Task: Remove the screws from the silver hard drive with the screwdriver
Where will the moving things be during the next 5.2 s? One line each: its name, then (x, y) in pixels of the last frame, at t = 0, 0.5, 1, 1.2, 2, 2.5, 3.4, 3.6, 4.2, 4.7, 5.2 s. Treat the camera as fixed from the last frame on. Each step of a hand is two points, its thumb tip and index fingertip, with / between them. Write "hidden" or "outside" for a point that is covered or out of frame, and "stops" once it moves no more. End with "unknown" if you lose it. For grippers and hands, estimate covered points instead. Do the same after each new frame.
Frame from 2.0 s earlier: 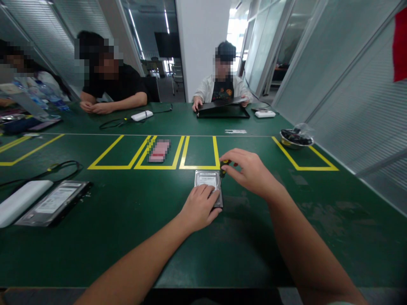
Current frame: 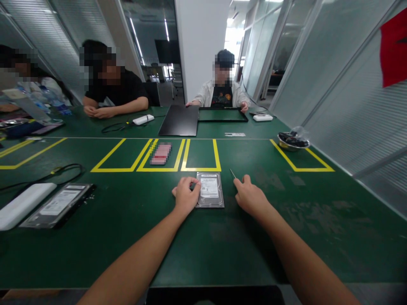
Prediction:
black and yellow screwdriver: (236, 179) (237, 178) (242, 187) stops
left hand: (198, 183)/(198, 184) (198, 183)/(198, 184) (199, 183)/(198, 185) (199, 183)/(198, 184) (162, 179)/(155, 173) unknown
right hand: (240, 191)/(237, 185) (241, 193)/(239, 186) (229, 194)/(222, 193) (211, 207)/(208, 200) (211, 210)/(206, 203) (211, 209)/(207, 204) (211, 211)/(206, 204) stops

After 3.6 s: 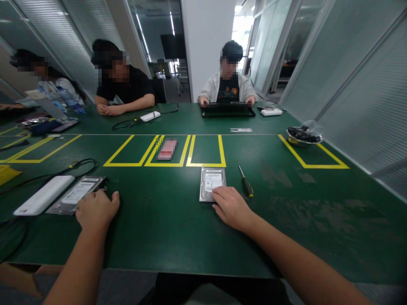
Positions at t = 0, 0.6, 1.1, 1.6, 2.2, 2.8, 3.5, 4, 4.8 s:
tiny metal screw: hidden hidden hidden hidden hidden hidden (202, 183) (200, 187) (203, 196)
left hand: (119, 192)/(104, 196) (110, 194)/(103, 196) (107, 198)/(105, 199) (104, 197)/(102, 200) (176, 177)/(174, 182) (197, 177)/(195, 179) (202, 186)/(200, 183) (199, 191)/(200, 190) (198, 198)/(202, 199)

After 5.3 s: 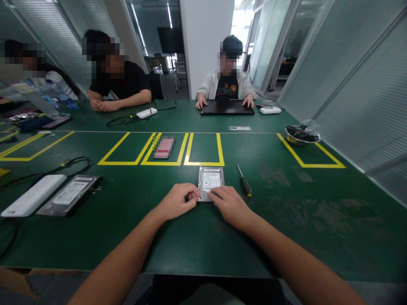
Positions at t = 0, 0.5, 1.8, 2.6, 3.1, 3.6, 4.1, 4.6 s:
right hand: (215, 202)/(207, 195) (215, 203)/(207, 195) (215, 207)/(207, 196) (215, 207)/(207, 196) (219, 198)/(215, 195) (225, 190)/(226, 190) (228, 188)/(230, 188) (232, 186)/(234, 184)

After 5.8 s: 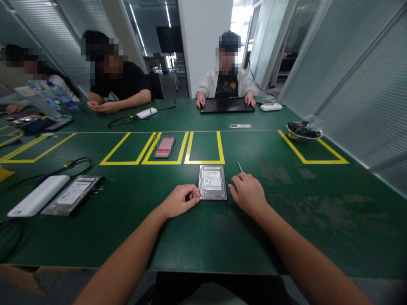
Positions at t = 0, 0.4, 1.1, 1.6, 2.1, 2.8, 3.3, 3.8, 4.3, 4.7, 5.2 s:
black and yellow screwdriver: (242, 171) (242, 172) (243, 174) (245, 170) (234, 159) (204, 180) (201, 183) stops
right hand: (232, 184)/(234, 183) (237, 183)/(239, 180) (242, 185)/(245, 177) (249, 172)/(251, 169) (239, 158)/(242, 150) (207, 178)/(207, 172) (202, 182)/(201, 176) (202, 180)/(201, 174) stops

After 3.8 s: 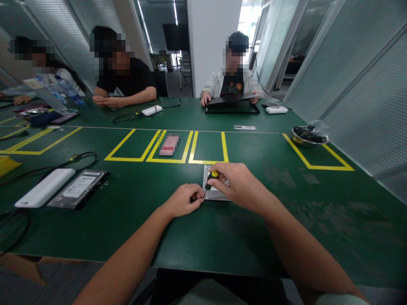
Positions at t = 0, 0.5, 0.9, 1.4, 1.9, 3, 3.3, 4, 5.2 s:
right hand: (210, 181)/(209, 174) (211, 179)/(208, 176) (213, 179)/(208, 173) (213, 180)/(208, 174) (212, 182)/(207, 176) (210, 184)/(201, 179) (207, 184)/(198, 180) (210, 182)/(194, 180) (208, 182)/(199, 182)

